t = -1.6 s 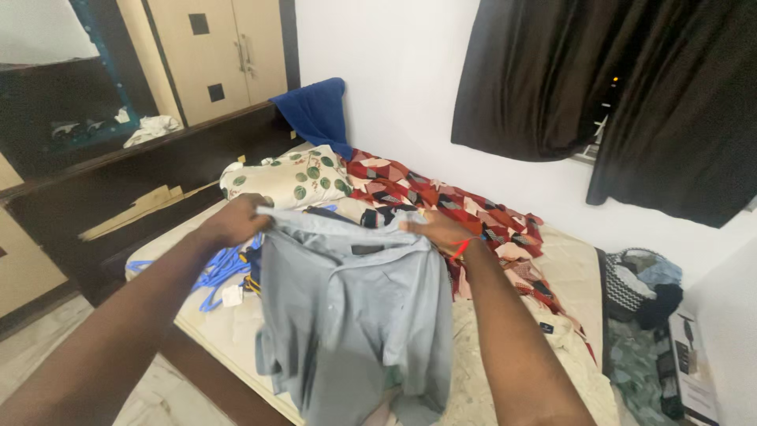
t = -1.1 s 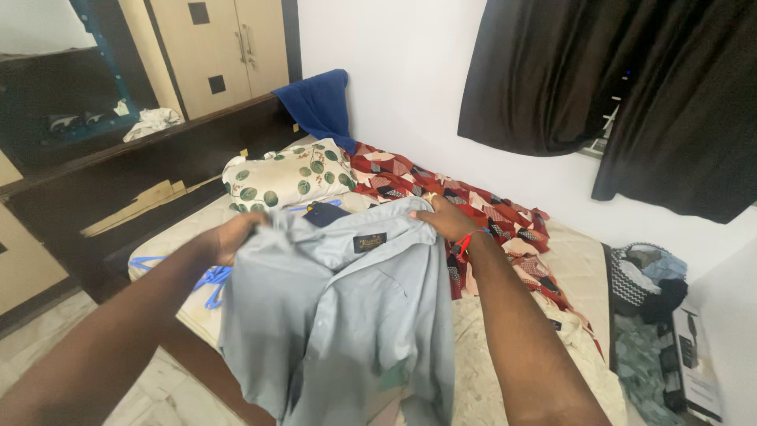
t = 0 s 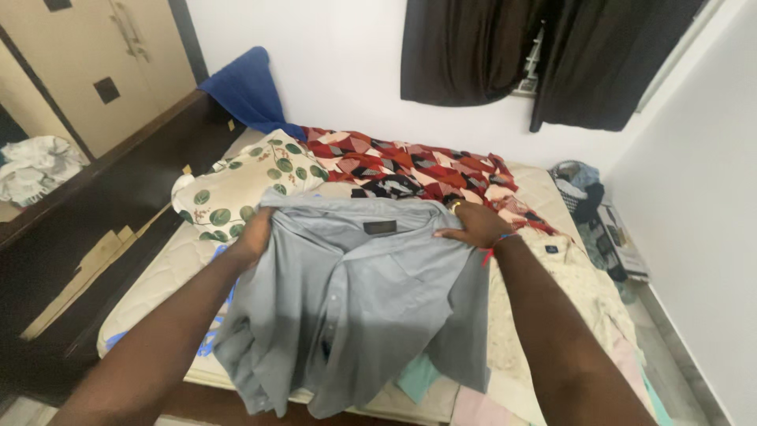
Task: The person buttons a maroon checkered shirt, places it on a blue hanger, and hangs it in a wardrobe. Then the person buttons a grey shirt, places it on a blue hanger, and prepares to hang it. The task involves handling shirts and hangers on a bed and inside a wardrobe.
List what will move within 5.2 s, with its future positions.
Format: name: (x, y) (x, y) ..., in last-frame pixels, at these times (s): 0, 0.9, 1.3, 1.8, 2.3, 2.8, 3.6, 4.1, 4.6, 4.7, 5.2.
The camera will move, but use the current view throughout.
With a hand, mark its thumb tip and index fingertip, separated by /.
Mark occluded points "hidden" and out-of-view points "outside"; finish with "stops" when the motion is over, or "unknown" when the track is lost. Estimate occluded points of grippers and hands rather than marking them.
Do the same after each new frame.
grey button-up shirt: (352, 302) (366, 302) (369, 262) (358, 271) (351, 271) (352, 267) (359, 279) (364, 284) (366, 280) (373, 281) (378, 291)
left hand: (274, 205)/(284, 207) (279, 245)/(284, 241) (348, 237)/(354, 222) (304, 277)/(290, 250) (260, 231)/(252, 233) (342, 281)/(352, 257) (360, 268)/(368, 256) (357, 276)/(355, 264) (362, 264)/(366, 262) (367, 267)/(369, 265) (381, 278)/(383, 282)
right hand: (440, 236)/(459, 220) (477, 240)/(479, 237) (406, 238)/(408, 223) (385, 280)/(391, 257) (372, 292)/(378, 276) (370, 258)/(375, 243) (364, 255)/(373, 257) (364, 265)/(369, 267) (372, 274)/(375, 278) (378, 272)/(382, 275) (385, 280)/(392, 285)

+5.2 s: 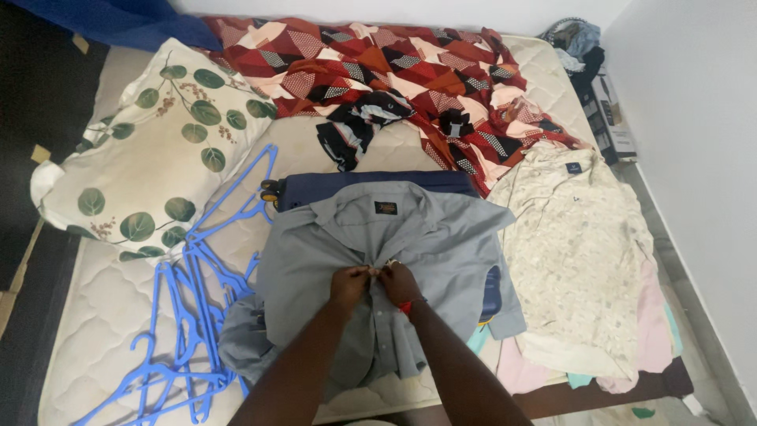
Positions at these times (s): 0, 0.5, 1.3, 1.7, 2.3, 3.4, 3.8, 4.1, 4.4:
grey button-up shirt: (374, 288) (379, 285) (376, 277) (376, 280) (376, 274) (375, 274) (377, 274) stops
left hand: (372, 270)/(374, 271) (342, 278)/(331, 260) (332, 265)/(324, 220) (368, 289)/(358, 270) (377, 282)/(377, 273) (374, 276)/(370, 275) (370, 278)/(371, 281) (362, 277)/(364, 276) (329, 306)/(308, 277)
right hand: (377, 271)/(386, 273) (412, 275)/(413, 260) (420, 251)/(428, 229) (378, 278)/(389, 275) (388, 274)/(396, 275) (382, 276)/(391, 278) (382, 279)/(388, 279) (383, 283)/(392, 284) (419, 300)/(424, 276)

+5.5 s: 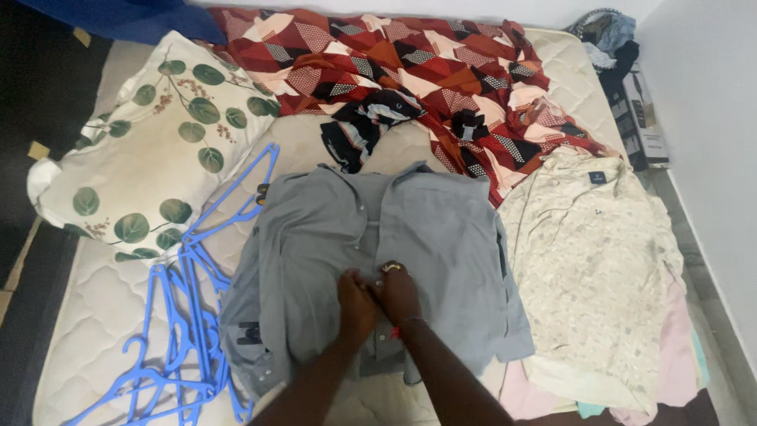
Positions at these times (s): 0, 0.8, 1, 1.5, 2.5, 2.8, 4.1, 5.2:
grey button-up shirt: (376, 272) (377, 272) (378, 272) (378, 271) (373, 280) (376, 270) (375, 269) (366, 284)
left hand: (365, 282)/(357, 269) (379, 288)/(374, 283) (378, 284)/(376, 281) (376, 281)/(377, 280) (300, 273)/(287, 244) (311, 249)/(307, 219) (370, 292)/(366, 284) (359, 351)/(347, 342)
right hand: (373, 282)/(381, 270) (389, 284)/(391, 281) (390, 282)/(392, 280) (389, 287)/(394, 282) (441, 277)/(461, 247) (444, 247)/(453, 247) (378, 286)/(381, 285) (374, 338)/(380, 333)

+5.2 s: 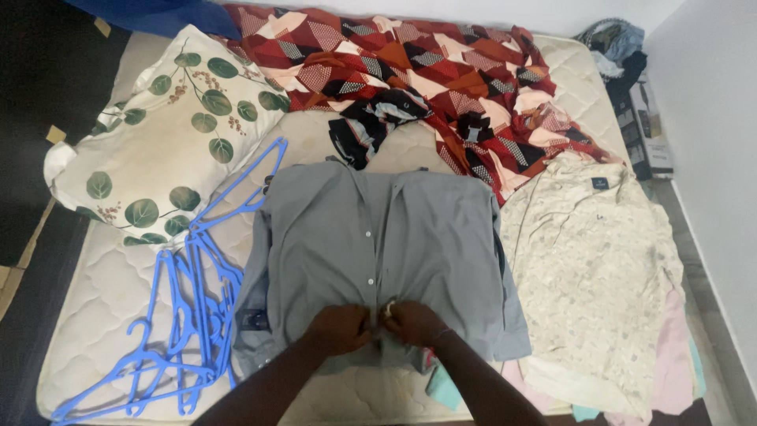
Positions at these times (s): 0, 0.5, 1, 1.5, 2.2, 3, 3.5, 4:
grey button-up shirt: (378, 270) (373, 285) (367, 273) (359, 282) (359, 289) (371, 288) (372, 270) (371, 263)
left hand: (370, 334)/(359, 325) (339, 294)/(341, 282) (326, 329)/(318, 325) (337, 314)/(325, 273) (323, 280)/(313, 249) (299, 223)/(297, 219) (286, 180)/(287, 177) (348, 205)/(330, 172)
right hand: (385, 322)/(391, 318) (414, 288)/(409, 283) (385, 325)/(380, 317) (393, 304)/(394, 274) (386, 277)/(391, 247) (442, 210)/(445, 211) (453, 176)/(452, 176) (403, 196)/(412, 174)

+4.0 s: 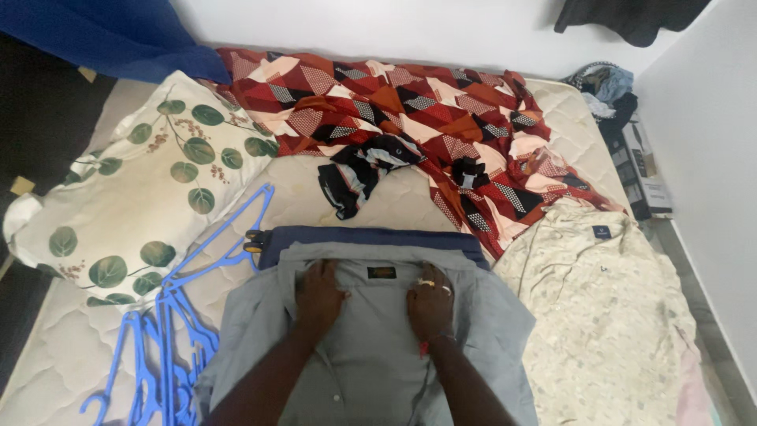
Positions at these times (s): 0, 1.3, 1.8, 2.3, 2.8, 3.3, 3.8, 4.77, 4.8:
grey button-up shirt: (373, 343) (364, 355) (344, 344) stops
blue plastic hanger: outside outside outside outside outside outside outside (152, 406) (172, 397)
left hand: (350, 294)/(333, 257) (294, 368)/(313, 336) outside outside outside outside outside (187, 399)/(197, 383) (202, 393)/(211, 378)
right hand: (411, 289)/(422, 265) (362, 304)/(365, 301) (249, 386)/(249, 383) (190, 424)/(190, 414) outside outside (165, 419)/(150, 414) (282, 358)/(284, 346) (296, 353)/(299, 342)

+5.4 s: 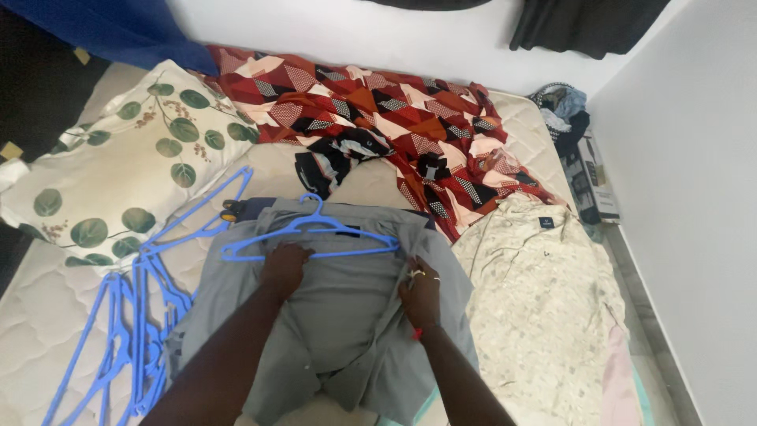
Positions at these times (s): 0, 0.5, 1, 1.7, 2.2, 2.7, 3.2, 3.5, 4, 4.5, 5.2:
grey button-up shirt: (331, 319) (337, 308) (340, 322) (335, 345) (334, 348) (333, 346) (336, 347) (335, 347) (340, 347) (339, 339) (344, 344)
blue plastic hanger: (311, 237) (347, 227) (348, 244) (329, 278) (330, 271) (313, 249) stops
left hand: (300, 261)/(312, 254) (349, 258)/(352, 240) (303, 341)/(297, 303) (260, 317)/(238, 300) (296, 311)/(288, 298) (315, 304)/(302, 313) (301, 311)/(304, 311) (320, 317)/(311, 305) (327, 311)/(329, 304) (340, 306)/(347, 293) (301, 342)/(299, 329)
right hand: (404, 285)/(411, 262) (389, 290)/(383, 273) (348, 326)/(346, 294) (343, 320)/(333, 305) (352, 304)/(345, 297) (407, 298)/(418, 294) (400, 315)/(401, 309) (388, 315)/(396, 308) (362, 333)/(371, 327) (350, 313)/(359, 303) (346, 292)/(351, 289)

